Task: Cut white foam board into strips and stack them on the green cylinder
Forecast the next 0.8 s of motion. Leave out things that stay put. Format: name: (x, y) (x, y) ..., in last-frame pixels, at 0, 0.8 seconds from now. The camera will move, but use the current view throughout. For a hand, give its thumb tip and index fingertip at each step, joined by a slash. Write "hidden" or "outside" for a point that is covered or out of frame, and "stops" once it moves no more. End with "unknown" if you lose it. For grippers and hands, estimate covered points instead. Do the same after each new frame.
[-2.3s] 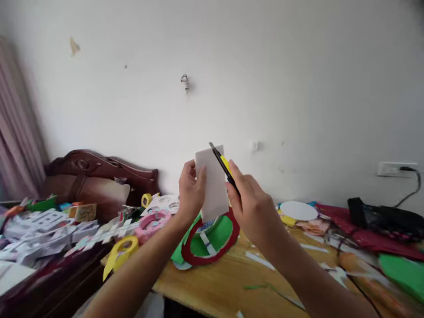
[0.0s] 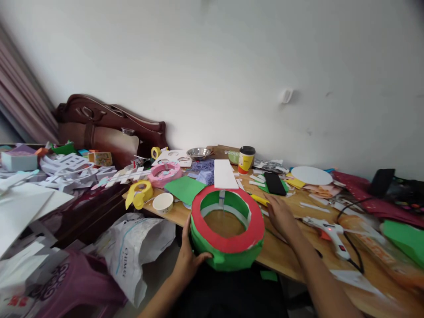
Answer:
left hand: (210, 255)/(187, 221) (194, 249)/(197, 242)
right hand: (267, 205)/(263, 197) (254, 268)/(254, 280)

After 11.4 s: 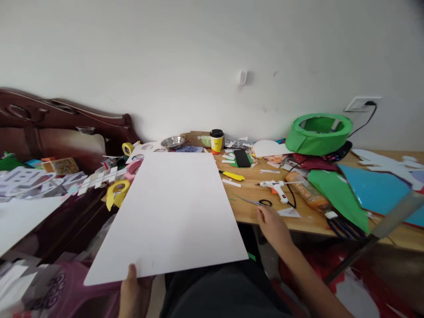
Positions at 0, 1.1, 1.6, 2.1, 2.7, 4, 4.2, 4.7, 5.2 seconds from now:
yellow and black utility knife: (233, 176) (229, 175) (244, 185) (232, 213) (229, 209) (211, 192) stops
large white foam board: (175, 212) (177, 212) (164, 198) (166, 192) (171, 204) stops
left hand: (136, 259)/(136, 248) (178, 260)/(179, 257) (166, 262)/(164, 255) (164, 252)/(163, 241) (174, 279)/(183, 268) (208, 186)/(213, 181) stops
right hand: (257, 212)/(254, 212) (235, 178)/(233, 172) (244, 189)/(244, 179) (234, 220)/(233, 211) (231, 220)/(230, 203) (214, 204)/(215, 191) stops

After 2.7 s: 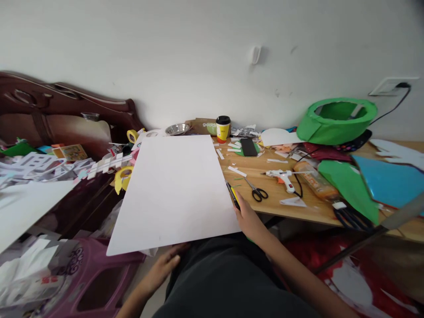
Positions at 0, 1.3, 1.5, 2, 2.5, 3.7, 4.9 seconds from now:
yellow and black utility knife: (234, 196) (216, 179) stops
left hand: (180, 257)/(188, 248) (212, 173)/(217, 169) stops
right hand: (236, 207)/(235, 190) (218, 191)/(219, 178) stops

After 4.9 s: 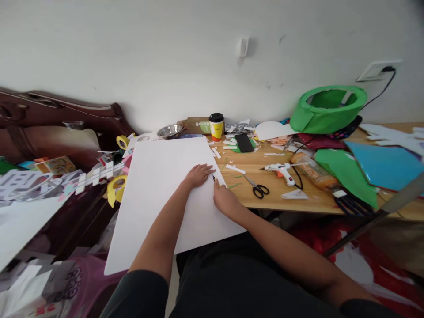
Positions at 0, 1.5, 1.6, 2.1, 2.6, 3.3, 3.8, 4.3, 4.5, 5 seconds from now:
yellow and black utility knife: (215, 179) (231, 221) (232, 223) (237, 234) (240, 240) (244, 246) (292, 207) (312, 191) (316, 190) (303, 190)
right hand: (219, 193)/(217, 179) (241, 247)/(232, 225) (243, 249)/(233, 227) (250, 260)/(237, 230) (255, 264)/(241, 234) (258, 267)/(241, 240) (291, 219)/(290, 193) (308, 203)/(312, 187) (312, 200)/(317, 184) (302, 200)/(299, 185)

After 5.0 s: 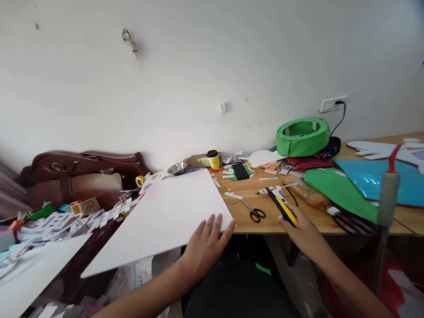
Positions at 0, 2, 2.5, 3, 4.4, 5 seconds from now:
yellow and black utility knife: (283, 208) hidden (263, 186) (268, 219) (215, 267) (216, 263)
large white foam board: (171, 217) (211, 192) (206, 204) (196, 225) (201, 221) (203, 220)
left hand: (219, 238)/(234, 223) (135, 268)/(141, 270) (133, 295)/(150, 291) (107, 285)/(119, 277) (196, 263)/(200, 257) (204, 260)/(212, 261)
right hand: (282, 216)/(281, 204) (255, 188)/(249, 188) (267, 183)/(257, 188) (263, 237)/(267, 234) (221, 278)/(209, 254) (222, 273)/(213, 252)

